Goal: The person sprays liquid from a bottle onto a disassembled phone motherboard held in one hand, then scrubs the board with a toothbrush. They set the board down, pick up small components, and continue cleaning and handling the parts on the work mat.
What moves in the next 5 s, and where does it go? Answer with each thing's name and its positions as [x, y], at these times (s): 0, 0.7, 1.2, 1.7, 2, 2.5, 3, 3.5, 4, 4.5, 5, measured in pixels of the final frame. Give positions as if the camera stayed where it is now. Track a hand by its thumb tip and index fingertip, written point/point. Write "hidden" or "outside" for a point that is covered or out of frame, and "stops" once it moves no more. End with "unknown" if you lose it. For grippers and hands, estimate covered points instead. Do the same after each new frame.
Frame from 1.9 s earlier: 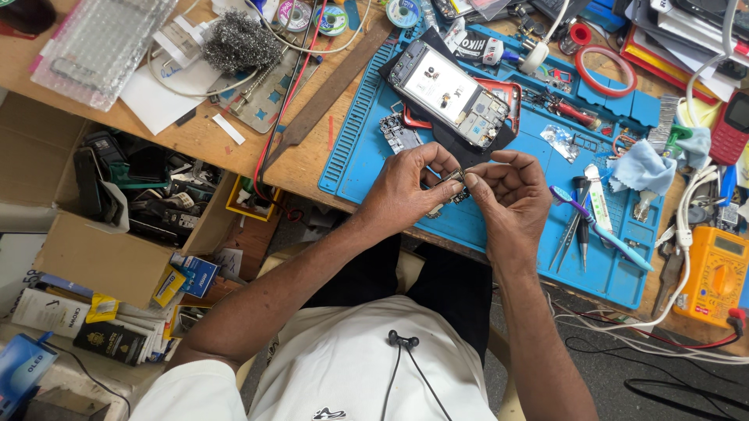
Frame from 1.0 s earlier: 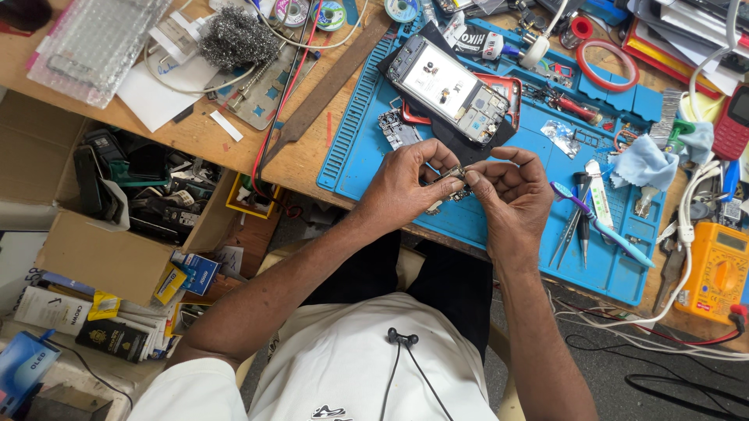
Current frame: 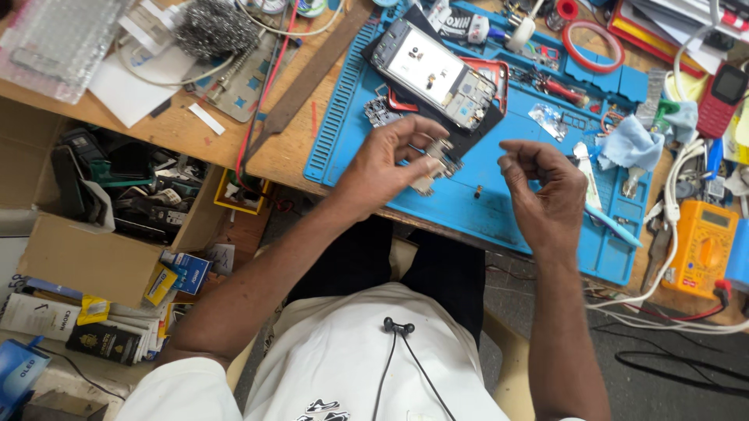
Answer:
phone motherboard: [434, 165] [439, 165] [436, 169] [436, 169] [437, 169] [437, 170] [436, 170] [432, 164] [392, 135] [397, 132] [405, 130]
tiny dark phone component: [477, 192] [475, 194] [459, 170] [458, 170] [461, 174] [460, 176] [461, 173] hidden hidden hidden hidden
left hand: [440, 163]/[446, 138] [442, 168]/[446, 148] [444, 173]/[445, 155] [452, 176]/[446, 157] [453, 176]/[447, 160] [453, 177]/[448, 160] [453, 179]/[448, 160] [442, 169]/[444, 151] [391, 140]/[393, 111] [394, 139]/[394, 102] [402, 133]/[402, 101]
right hand: [498, 161]/[503, 145] [483, 191]/[488, 183] [458, 171]/[464, 161] [462, 169]/[461, 159] [462, 170]/[462, 158] [461, 168]/[461, 161] [462, 163]/[459, 161] [459, 158]/[452, 152] [432, 92]/[438, 85] [432, 83]/[442, 79] [446, 77]/[451, 73]

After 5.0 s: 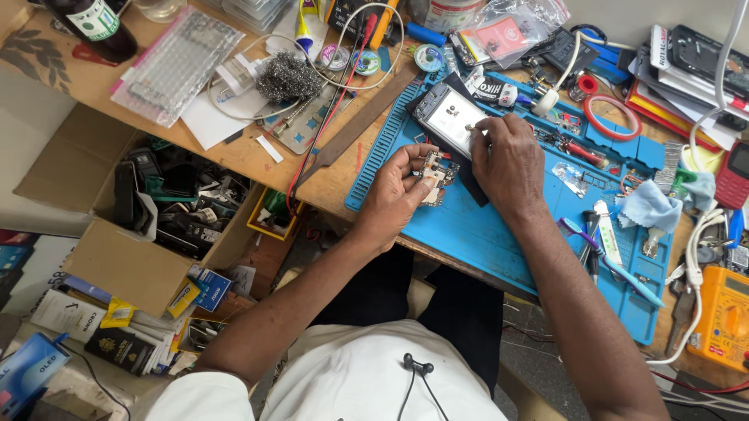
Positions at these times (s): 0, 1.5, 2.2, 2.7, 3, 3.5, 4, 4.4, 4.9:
phone motherboard: [437, 177] [444, 189] [439, 188] [440, 193] [441, 192] [441, 196] [439, 196] [437, 197] [433, 191]
small camera module with gold connector: [469, 129] [462, 197] [462, 200] [477, 191] [465, 195] [458, 192] [456, 190] [453, 194] hidden
left hand: [434, 179]/[436, 151] [440, 188]/[441, 156] [455, 198]/[447, 195] [442, 188]/[446, 176] [436, 191]/[441, 166] [439, 191]/[445, 171] [440, 192]/[445, 171] [445, 196]/[445, 172] [444, 197]/[431, 174]
right hand: [477, 134]/[482, 131] [469, 197]/[464, 199] [468, 199]/[468, 198] [481, 199]/[479, 190] [471, 202]/[471, 191] [460, 201]/[463, 188] [460, 207]/[459, 188] [455, 208]/[456, 189] [461, 206]/[475, 176]

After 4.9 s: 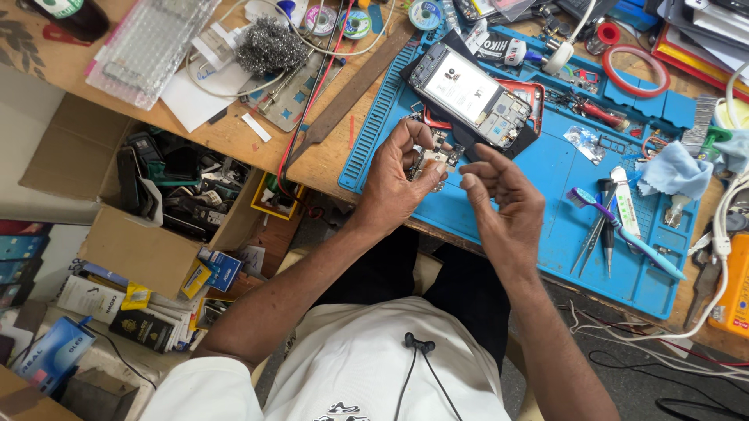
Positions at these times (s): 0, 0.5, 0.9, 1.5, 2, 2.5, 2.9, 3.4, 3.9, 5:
small black camera module: [452, 75] [452, 75] [452, 75] [452, 75] [452, 75] [452, 75] [452, 75] [452, 75] [452, 75] [480, 119]
left hand: [446, 168]/[432, 145] [443, 164]/[430, 144] [439, 165]/[430, 143] [440, 165]/[433, 143] [445, 168]/[433, 142] [444, 171]/[433, 142] [445, 170]/[432, 140] [441, 168]/[429, 141] [436, 167]/[424, 136] [427, 166]/[429, 137]
right hand: [464, 177]/[480, 144] [448, 169]/[475, 133] [455, 169]/[476, 130] [453, 169]/[480, 129] [453, 169]/[483, 129] [453, 170]/[484, 130] [450, 173]/[481, 131] [445, 169]/[479, 126] [440, 171]/[474, 127] [482, 127]/[481, 115]

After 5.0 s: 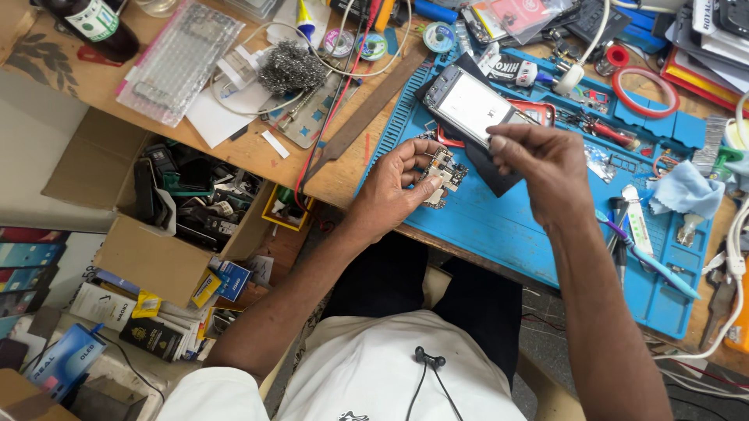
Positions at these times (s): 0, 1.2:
small black camera module: [491, 137] [475, 184]
left hand: [439, 181]/[441, 153] [451, 190]/[466, 161]
right hand: [493, 145]/[492, 132] [482, 184]/[498, 162]

